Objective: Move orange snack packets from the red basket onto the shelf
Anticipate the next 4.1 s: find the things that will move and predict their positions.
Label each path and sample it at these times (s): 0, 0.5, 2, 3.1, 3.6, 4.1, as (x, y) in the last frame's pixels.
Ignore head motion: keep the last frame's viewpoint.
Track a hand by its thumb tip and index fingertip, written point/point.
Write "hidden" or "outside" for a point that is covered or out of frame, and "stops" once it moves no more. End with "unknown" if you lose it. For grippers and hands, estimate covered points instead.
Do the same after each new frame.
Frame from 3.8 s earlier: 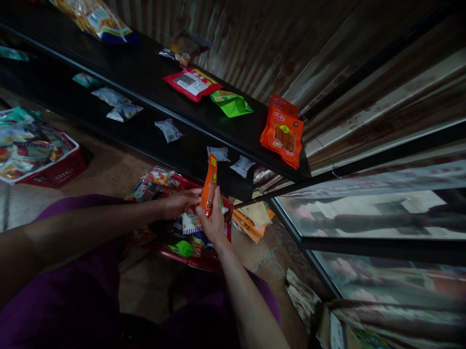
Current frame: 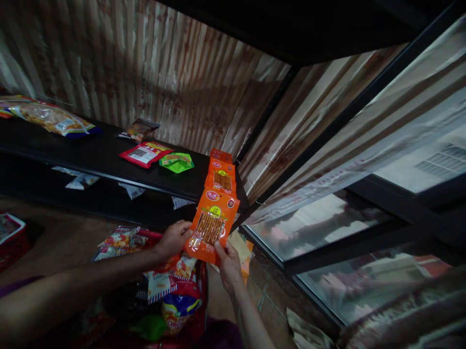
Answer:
orange snack packet: (211, 225) (226, 200) (224, 185) stops
left hand: (193, 231)/(194, 237) (211, 204)/(214, 198) (227, 201)/(228, 193) stops
right hand: (215, 241)/(214, 238) (234, 210)/(232, 209) (239, 185)/(239, 179) unknown

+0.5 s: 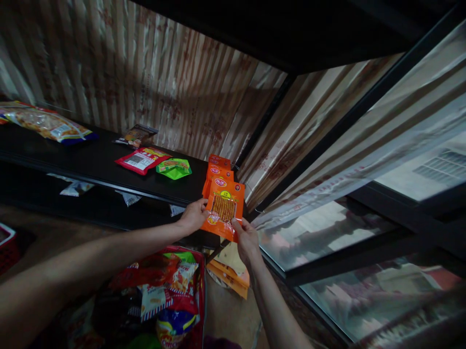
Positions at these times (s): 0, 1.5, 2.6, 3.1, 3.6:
orange snack packet: (224, 207) (222, 192) stops
left hand: (209, 212)/(212, 205) (225, 208)/(226, 200) stops
right hand: (232, 219)/(230, 217) (237, 192)/(238, 185) unknown

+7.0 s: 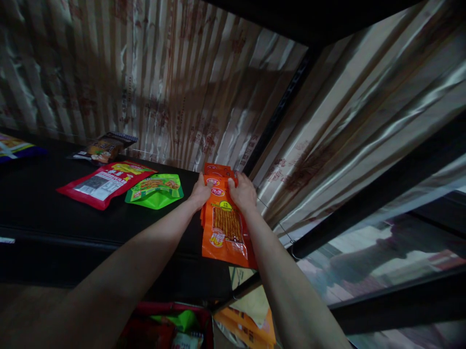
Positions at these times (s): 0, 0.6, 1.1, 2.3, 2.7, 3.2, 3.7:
orange snack packet: (227, 225) (225, 225) (225, 221) (221, 212) (221, 213) (224, 214) (225, 214)
right hand: (230, 180)/(234, 174) (216, 187)/(218, 183) (217, 184)/(218, 181) (207, 185)/(212, 179) (207, 186)/(212, 179) (232, 190)/(231, 186) (238, 190)/(239, 190)

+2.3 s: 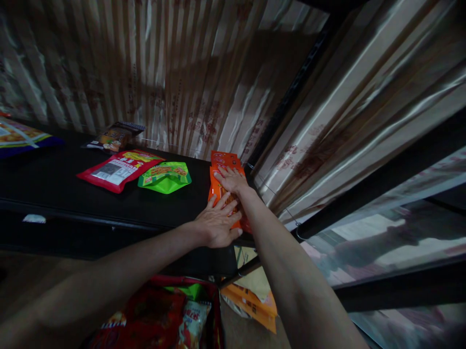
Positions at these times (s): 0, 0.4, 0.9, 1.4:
left hand: (243, 233)/(244, 214) (242, 231)/(242, 218) (235, 219)/(233, 197) (225, 186)/(215, 176)
right hand: (214, 173)/(219, 167) (214, 174)/(219, 167) (239, 177)/(238, 174) (246, 178)/(246, 178)

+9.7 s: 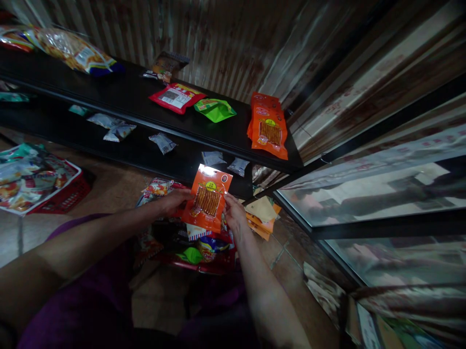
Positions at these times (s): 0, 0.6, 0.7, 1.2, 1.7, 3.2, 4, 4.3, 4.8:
orange snack packet: (208, 199) (207, 195) (205, 192) (202, 187) (205, 187) (203, 181) stops
right hand: (222, 196)/(225, 194) (221, 195)/(223, 193) (218, 196)/(221, 193) (212, 204)/(213, 195) (214, 204)/(214, 195) stops

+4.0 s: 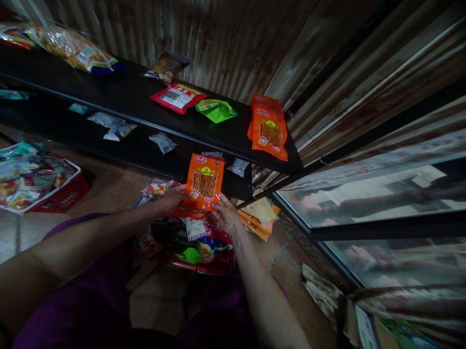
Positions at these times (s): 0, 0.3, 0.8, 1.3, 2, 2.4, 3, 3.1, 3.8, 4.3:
orange snack packet: (204, 183) (205, 182) (204, 183) (202, 187) (201, 188) (199, 190) (196, 188) (196, 188) (201, 205) (202, 203)
left hand: (194, 200)/(197, 191) (196, 200)/(198, 191) (193, 199)/(196, 192) (189, 193)/(188, 179) (194, 196)/(196, 184) (199, 186)/(200, 193) (195, 190)/(198, 190) (193, 189)/(197, 190) (196, 197)/(202, 198) (196, 191)/(202, 192)
right hand: (211, 206)/(215, 191) (211, 206)/(215, 191) (212, 206)/(215, 192) (211, 207)/(213, 193) (206, 208)/(206, 193) (201, 210)/(199, 196) (194, 219)/(186, 202) (189, 220)/(185, 202) (226, 191)/(225, 189) (222, 193)/(224, 191)

